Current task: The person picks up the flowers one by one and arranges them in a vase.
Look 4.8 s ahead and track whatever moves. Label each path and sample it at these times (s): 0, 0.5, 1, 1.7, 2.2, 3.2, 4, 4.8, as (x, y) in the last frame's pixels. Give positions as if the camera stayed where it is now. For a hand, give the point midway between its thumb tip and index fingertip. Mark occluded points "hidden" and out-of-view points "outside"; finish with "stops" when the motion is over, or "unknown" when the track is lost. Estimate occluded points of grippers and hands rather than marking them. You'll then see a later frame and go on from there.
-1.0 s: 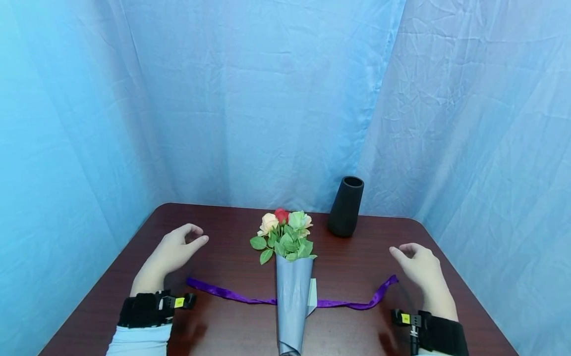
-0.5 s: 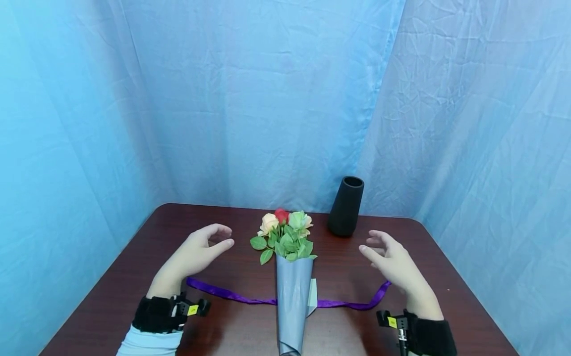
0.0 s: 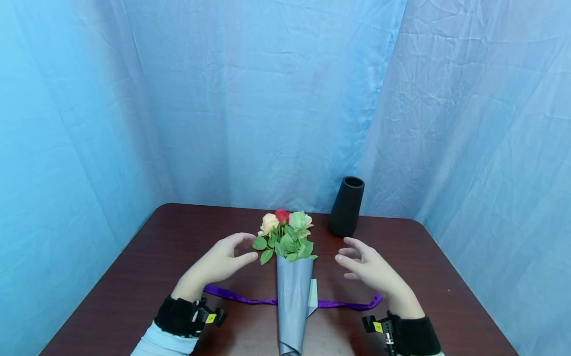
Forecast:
left hand: (258, 245) (270, 260) (277, 271) (282, 273) (283, 274) (286, 269) (277, 275) (276, 267)
right hand: (341, 246) (324, 260) (313, 273) (308, 276) (307, 276) (309, 270) (308, 278) (310, 276)

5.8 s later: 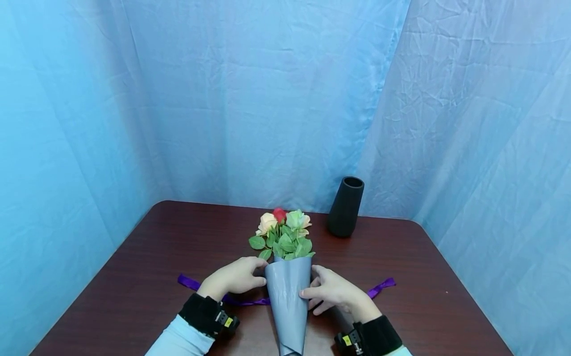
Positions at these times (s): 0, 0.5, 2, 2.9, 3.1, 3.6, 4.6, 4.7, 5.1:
gray-blue and pale green wrapping paper: (289, 301) (289, 302) (278, 299) (281, 301) (283, 301) (288, 304) (294, 313) stops
left hand: (270, 275) (270, 271) (242, 275) (247, 267) (252, 266) (266, 267) (288, 275) stops
right hand: (308, 277) (309, 277) (311, 275) (323, 248) (326, 244) (316, 250) (294, 272) (295, 273) (300, 271)

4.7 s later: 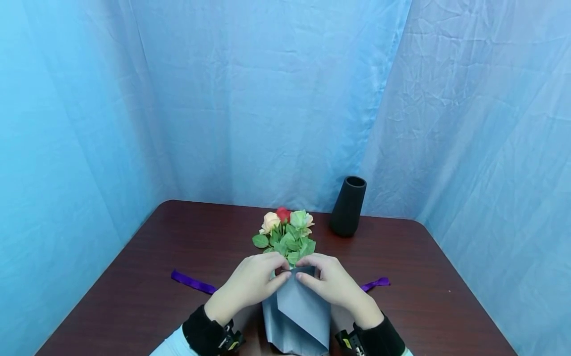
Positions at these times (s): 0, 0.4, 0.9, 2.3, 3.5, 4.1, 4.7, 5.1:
gray-blue and pale green wrapping paper: (296, 310) (297, 309) (296, 307) (310, 312) (312, 315) (309, 315) (309, 315) (304, 315)
left hand: (291, 273) (290, 271) (283, 266) (279, 271) (272, 254) (264, 243) (257, 255) (259, 268)
right hand: (297, 270) (302, 269) (323, 258) (373, 296) (365, 264) (339, 242) (316, 245) (305, 254)

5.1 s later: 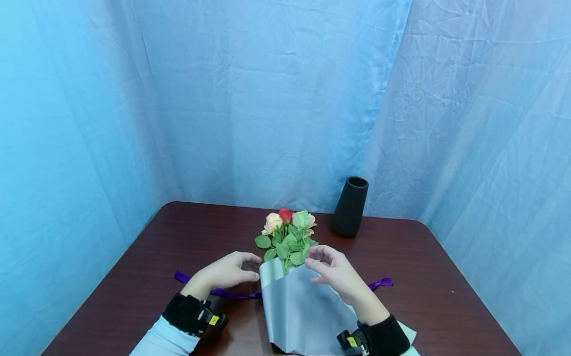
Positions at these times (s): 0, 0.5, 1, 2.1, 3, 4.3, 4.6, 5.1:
gray-blue and pale green wrapping paper: (308, 314) (306, 316) (303, 321) (297, 318) (289, 316) (295, 317) stops
left hand: (262, 269) (264, 278) (265, 280) (271, 270) (248, 280) (228, 297) (237, 282) (260, 266)
right hand: (308, 254) (295, 275) (289, 289) (288, 290) (290, 286) (300, 286) (315, 262) (329, 260)

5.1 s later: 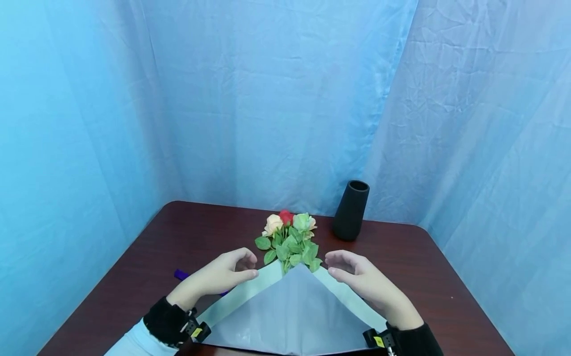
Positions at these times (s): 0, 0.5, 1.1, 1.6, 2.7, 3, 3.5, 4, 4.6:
gray-blue and pale green wrapping paper: (298, 317) (298, 317) (299, 318) (299, 318) (302, 317) (303, 318) (304, 326) (303, 333) (303, 335)
left hand: (260, 267) (263, 280) (262, 291) (263, 299) (254, 294) (257, 305) (259, 317) (262, 329) (261, 334)
right hand: (329, 263) (335, 279) (340, 300) (341, 304) (351, 300) (352, 305) (347, 315) (339, 329) (336, 333)

